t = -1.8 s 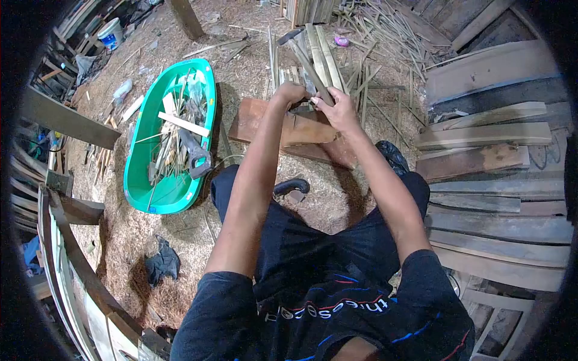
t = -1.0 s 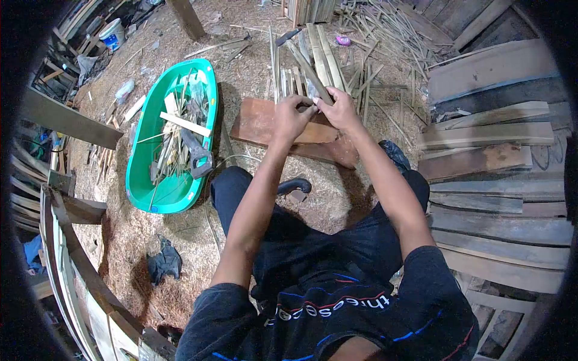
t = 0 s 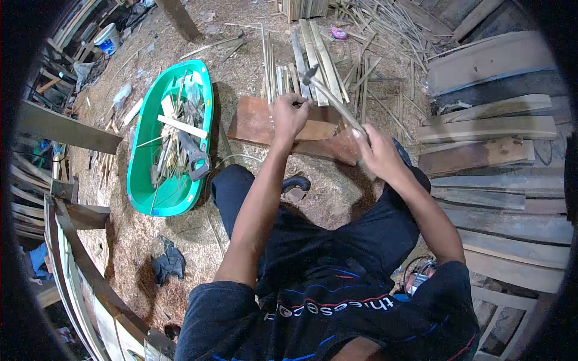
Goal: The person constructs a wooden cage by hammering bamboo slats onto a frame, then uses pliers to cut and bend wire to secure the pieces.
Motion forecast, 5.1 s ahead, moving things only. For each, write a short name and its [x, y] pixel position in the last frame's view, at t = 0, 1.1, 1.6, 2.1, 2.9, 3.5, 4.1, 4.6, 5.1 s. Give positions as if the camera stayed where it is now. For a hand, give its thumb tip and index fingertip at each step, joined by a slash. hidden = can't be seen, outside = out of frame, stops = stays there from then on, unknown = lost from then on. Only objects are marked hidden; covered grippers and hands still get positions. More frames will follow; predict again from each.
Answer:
wooden-handled hammer: [336, 104] [341, 98] [339, 110] [337, 110] [310, 57] [298, 61] stops
right hand: [357, 135]/[359, 130] [363, 138]/[366, 128] [363, 137]/[368, 134] [363, 142]/[367, 136] [308, 84]/[316, 85] [307, 83]/[311, 79] stops

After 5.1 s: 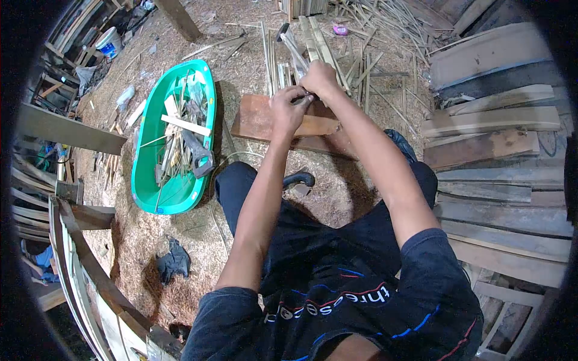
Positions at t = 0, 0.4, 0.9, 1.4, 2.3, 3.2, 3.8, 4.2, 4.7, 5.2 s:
wooden-handled hammer: [297, 56] [308, 45] [293, 47] [303, 53] [342, 90] [343, 99] [321, 65] [331, 73] [344, 87] [340, 90]
right hand: [306, 80]/[311, 75] [314, 70]/[323, 65] [302, 72]/[306, 68] [309, 75]/[320, 82] [368, 117]/[376, 114] [368, 125]/[375, 121] [340, 98]/[342, 91] [346, 102]/[346, 94] [359, 119]/[358, 120] [348, 120]/[353, 118]

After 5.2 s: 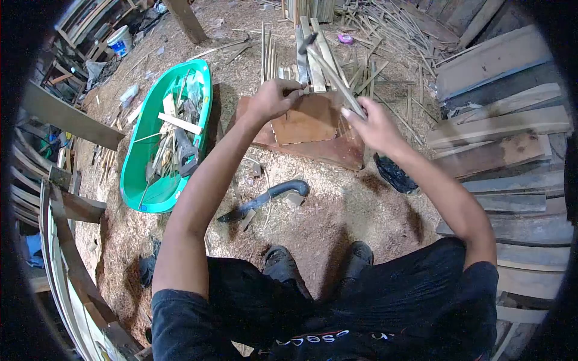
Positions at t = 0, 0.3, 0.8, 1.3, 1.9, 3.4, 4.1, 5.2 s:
wooden-handled hammer: [335, 79] [312, 42] [307, 51] [305, 53] [324, 72] [338, 92] [338, 86] [338, 99]
right hand: [344, 113]/[351, 112] [305, 77]/[316, 70] [308, 87]/[313, 75] [309, 85]/[313, 76] [350, 100]/[354, 100] [367, 123]/[370, 122] [368, 123]/[371, 121] [367, 128]/[372, 124]

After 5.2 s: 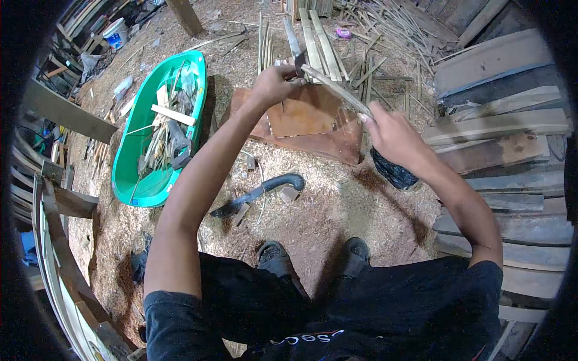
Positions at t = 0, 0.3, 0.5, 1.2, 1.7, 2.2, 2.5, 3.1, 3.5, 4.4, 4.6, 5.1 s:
wooden-handled hammer: [339, 89] [339, 78] [337, 76] [343, 67] [349, 62] [340, 69] [342, 75] [336, 91] [342, 76] [346, 67] [345, 74] [342, 86]
left hand: [304, 83]/[297, 76] [303, 80]/[298, 73] [303, 81]/[297, 75] [301, 79]/[298, 70] [305, 53]/[302, 64] [304, 57]/[304, 66] [304, 61]/[305, 68] [300, 66]/[299, 68] [301, 65]/[300, 71] stops
right hand: [368, 119]/[373, 116] [367, 116]/[371, 112] [366, 116]/[371, 112] [363, 102]/[370, 104] [365, 90]/[368, 96] [357, 97]/[365, 106] [363, 104]/[372, 111] [366, 120]/[371, 121] [367, 119]/[375, 121] [369, 119]/[375, 119] [372, 116]/[378, 119] [366, 131]/[374, 129]

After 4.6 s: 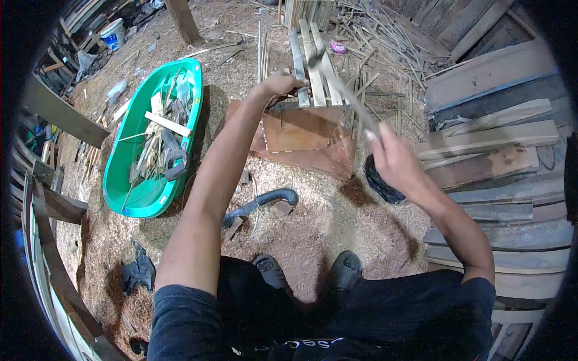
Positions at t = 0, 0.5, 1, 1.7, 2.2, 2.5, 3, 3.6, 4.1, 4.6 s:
wooden-handled hammer: [348, 94] [344, 106] [336, 95] [329, 143] [352, 92] [350, 103] [358, 98] [345, 107] [387, 60] [417, 54]
right hand: [371, 136]/[377, 139] [366, 150]/[373, 149] [364, 140]/[371, 142] [358, 168]/[363, 155] [369, 146]/[372, 145] [371, 142]/[375, 146] [369, 147]/[374, 148] [369, 153]/[374, 154] [391, 122]/[390, 129] [411, 104]/[409, 113]

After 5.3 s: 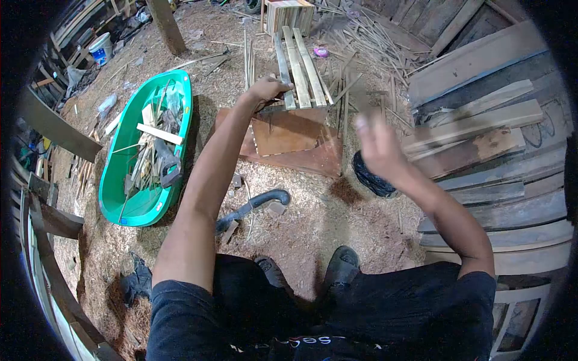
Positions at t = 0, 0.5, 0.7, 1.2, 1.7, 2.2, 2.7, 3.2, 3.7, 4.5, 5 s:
wooden-handled hammer: [358, 94] [325, 121] [346, 76] [358, 64] [351, 58] [351, 70] [358, 76] [355, 130] [359, 124] [358, 115] [366, 78]
left hand: [291, 87]/[287, 93] [293, 89]/[286, 96] [293, 89]/[288, 97] [297, 88]/[286, 97] [309, 102]/[302, 109] [310, 108]/[307, 104] [313, 110]/[306, 111] [303, 87]/[302, 86] [302, 82]/[300, 80] [303, 84]/[301, 82] [310, 117]/[295, 117]
right hand: [356, 125]/[359, 131] [349, 151]/[355, 152] [362, 116]/[364, 120] [353, 93]/[363, 105] [324, 87]/[338, 93] [327, 96]/[343, 99] [348, 102]/[355, 114] [372, 166]/[378, 169] [374, 161]/[381, 165] [373, 150]/[380, 156] [358, 105]/[358, 100]

